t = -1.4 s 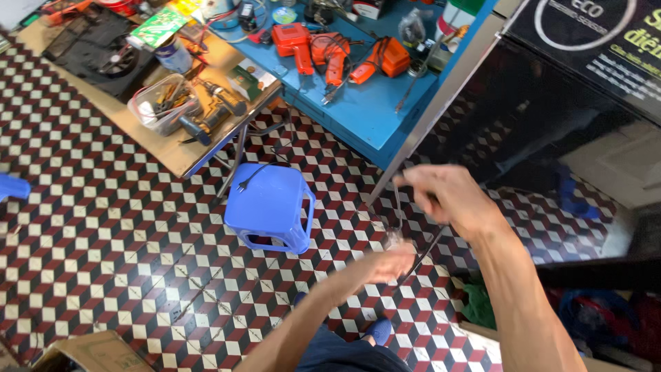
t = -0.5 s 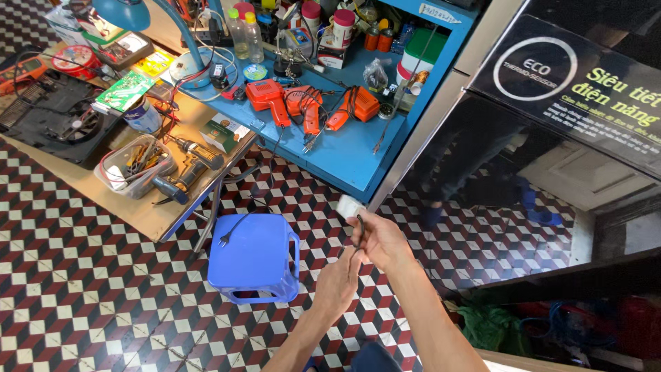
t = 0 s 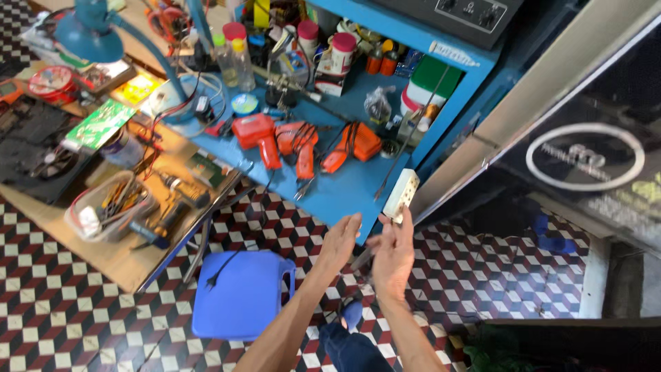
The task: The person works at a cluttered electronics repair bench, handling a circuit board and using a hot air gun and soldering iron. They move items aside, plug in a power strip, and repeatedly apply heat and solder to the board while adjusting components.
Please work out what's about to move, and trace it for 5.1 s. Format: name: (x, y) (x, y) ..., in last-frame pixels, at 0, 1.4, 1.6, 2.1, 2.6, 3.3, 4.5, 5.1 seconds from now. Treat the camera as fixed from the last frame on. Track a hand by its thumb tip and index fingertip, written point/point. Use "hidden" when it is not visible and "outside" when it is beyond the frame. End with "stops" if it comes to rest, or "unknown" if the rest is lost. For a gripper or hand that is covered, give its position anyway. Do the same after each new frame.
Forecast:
white power strip: (401, 195) (392, 148) (412, 165) (375, 150) (332, 191) (337, 185) (329, 195) (337, 190)
left hand: (355, 216)/(360, 224) (391, 135)/(390, 143) (403, 143)/(403, 159) (383, 163)/(383, 158) (340, 195)/(338, 201) (289, 216)/(293, 226) (309, 212)/(308, 211) (337, 197)/(334, 196)
right hand: (387, 225)/(403, 205) (367, 176)/(396, 167) (396, 180)/(410, 181) (381, 197)/(397, 184) (360, 206)/(386, 186) (344, 217)/(363, 201) (334, 217)/(339, 202) (344, 222)/(342, 202)

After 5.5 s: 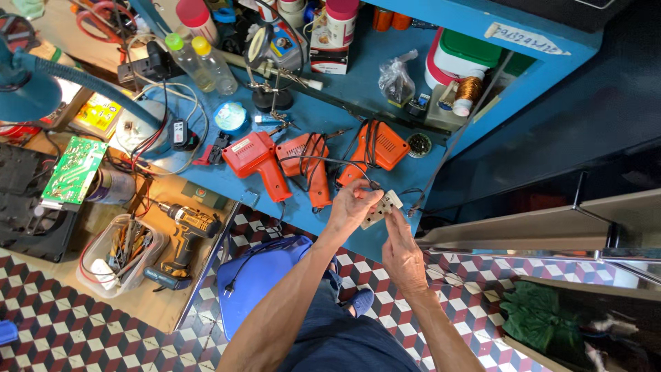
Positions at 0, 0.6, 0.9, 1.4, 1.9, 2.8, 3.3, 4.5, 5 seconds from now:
white power strip: (381, 208) (379, 211) (376, 214) (370, 212) (364, 210) (347, 220) (347, 220) (394, 219) (409, 213)
orange soldering gun wrapped in cord: (306, 161) (306, 161) (306, 161) (305, 162) (313, 140) (320, 151) stops
left hand: (381, 193)/(377, 188) (378, 215)/(371, 207) (373, 186)/(364, 175) (328, 194)/(300, 171) (332, 174)/(310, 149) (286, 264)/(277, 245) (263, 316)/(250, 309) (393, 211)/(391, 202) (407, 209)/(400, 205)
right hand: (391, 239)/(388, 213) (385, 248)/(380, 224) (386, 247)/(384, 225) (390, 243)/(387, 221) (388, 241)/(386, 219) (386, 253)/(383, 230) (386, 253)/(383, 236) (412, 233)/(419, 206) (415, 232)/(425, 202)

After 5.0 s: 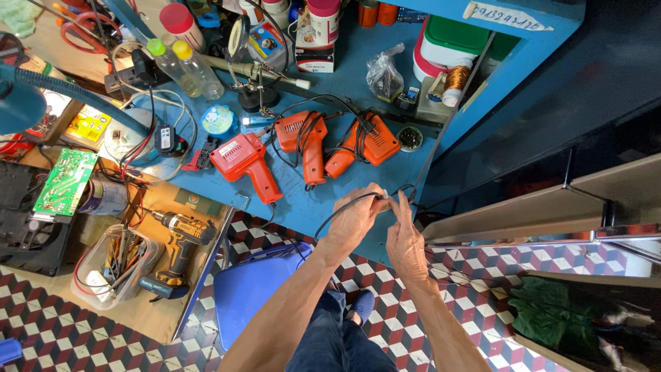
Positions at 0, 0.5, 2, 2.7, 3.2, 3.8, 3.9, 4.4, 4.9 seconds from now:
white power strip: (386, 204) (350, 221) stops
red soldering gun with label: (244, 161) (244, 161) outside outside outside (1, 302) (12, 295) (77, 297) (68, 291)
left hand: (385, 200)/(378, 196) (376, 251)/(360, 222) outside (17, 359)/(38, 341) outside outside outside outside (14, 210)/(21, 221)
right hand: (396, 225)/(404, 192) (391, 230)/(394, 198) outside outside/(12, 339) outside (4, 298)/(14, 289) (18, 292)/(24, 284) (85, 296)/(92, 284) (82, 269)/(110, 258)

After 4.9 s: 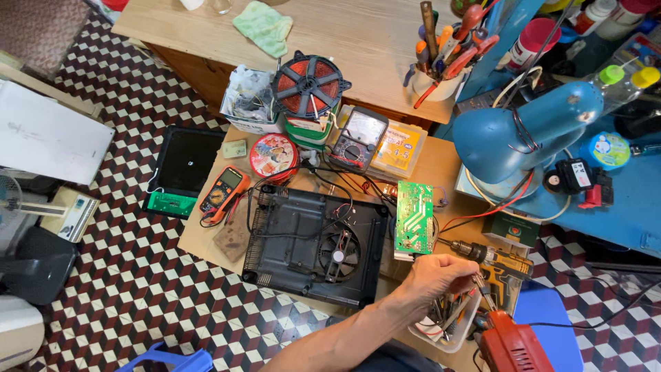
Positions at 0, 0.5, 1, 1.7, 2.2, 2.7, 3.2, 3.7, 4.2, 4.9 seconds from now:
red soldering gun with label: (513, 347) outside outside outside (486, 353) (475, 341) (485, 336) (529, 345) outside outside
left hand: (473, 265)/(472, 276) (491, 289)/(495, 301) (486, 299)/(487, 306) (476, 298)/(472, 311) (448, 290)/(448, 300) (429, 282)/(429, 297) (382, 266)/(386, 265) (368, 261)/(377, 262) (403, 267)/(404, 262) (435, 311)/(434, 309)
right hand: (486, 319)/(492, 303) outside/(518, 345) outside/(497, 367) (490, 358)/(498, 341) (458, 321)/(462, 309) (445, 309)/(449, 299) (457, 304)/(462, 295) (489, 322)/(495, 316) outside/(591, 368) outside

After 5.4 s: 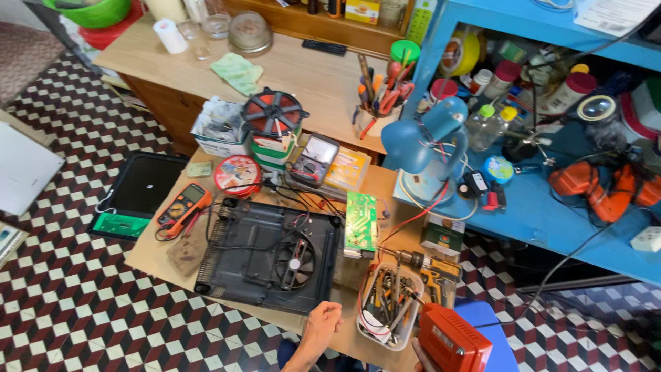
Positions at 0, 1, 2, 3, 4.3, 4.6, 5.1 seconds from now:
red soldering gun with label: (452, 340) (358, 334) (538, 256) (533, 227) stops
left hand: (338, 307)/(340, 306) (266, 284)/(284, 278) (389, 225)/(399, 227) (308, 207)/(318, 210) (428, 228)/(423, 229) (423, 226)/(418, 225) (404, 290)/(406, 278)
right hand: (424, 315)/(432, 306) (318, 333)/(329, 318) (524, 242)/(502, 240) (514, 224)/(510, 229) (459, 235)/(456, 236) (456, 231)/(454, 233) (446, 291)/(448, 293)

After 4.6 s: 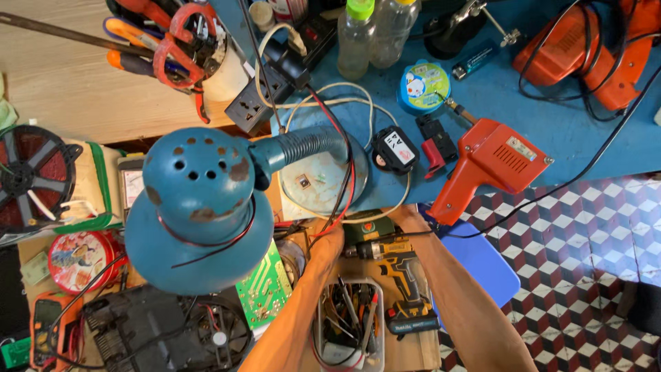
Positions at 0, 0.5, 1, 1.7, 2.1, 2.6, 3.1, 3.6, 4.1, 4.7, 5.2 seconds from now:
black analog multimeter: (131, 186) (131, 186) (131, 186) (131, 186) (131, 186) (131, 186) (131, 186) (131, 186) (131, 186) (142, 208) (150, 197)
left hand: (336, 217)/(331, 209) (339, 368)/(337, 338) outside/(298, 355) (324, 359)/(315, 329) (315, 359)/(313, 329) (313, 356)/(314, 332) outside/(285, 356) (176, 360)/(181, 343) (166, 312)/(164, 289) outside outside
right hand: (382, 180)/(381, 179) (392, 309)/(395, 299) (385, 299)/(401, 267) (387, 309)/(403, 279) (391, 300)/(403, 270) (383, 311)/(401, 284) (366, 327)/(386, 297) (266, 357)/(285, 334) (222, 353)/(241, 325) (156, 242)/(169, 234) (165, 236)/(188, 222)

